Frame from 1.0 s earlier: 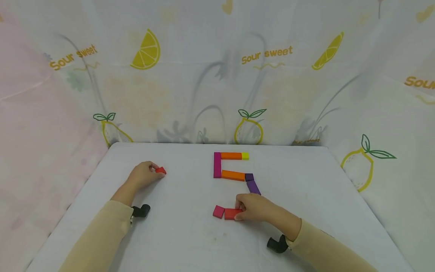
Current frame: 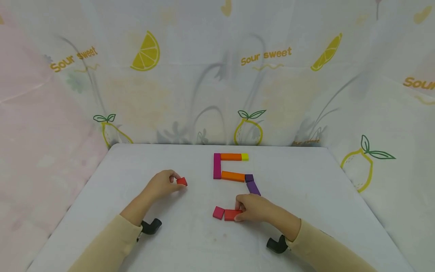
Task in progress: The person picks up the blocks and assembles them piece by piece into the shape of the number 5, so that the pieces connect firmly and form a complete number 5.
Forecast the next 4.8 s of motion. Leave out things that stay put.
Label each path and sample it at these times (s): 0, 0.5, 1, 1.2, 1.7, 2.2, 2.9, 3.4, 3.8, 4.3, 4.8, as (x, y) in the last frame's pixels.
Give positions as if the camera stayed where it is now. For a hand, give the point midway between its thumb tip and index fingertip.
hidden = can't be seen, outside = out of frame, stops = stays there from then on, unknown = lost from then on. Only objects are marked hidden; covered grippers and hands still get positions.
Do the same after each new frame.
small red block: (182, 181) (190, 187) (199, 194) (200, 196) (202, 200) (205, 202) (205, 202) (207, 203) stops
left hand: (177, 184) (186, 190) (195, 197) (197, 199) (199, 204) (201, 206) (202, 206) (205, 206) stops

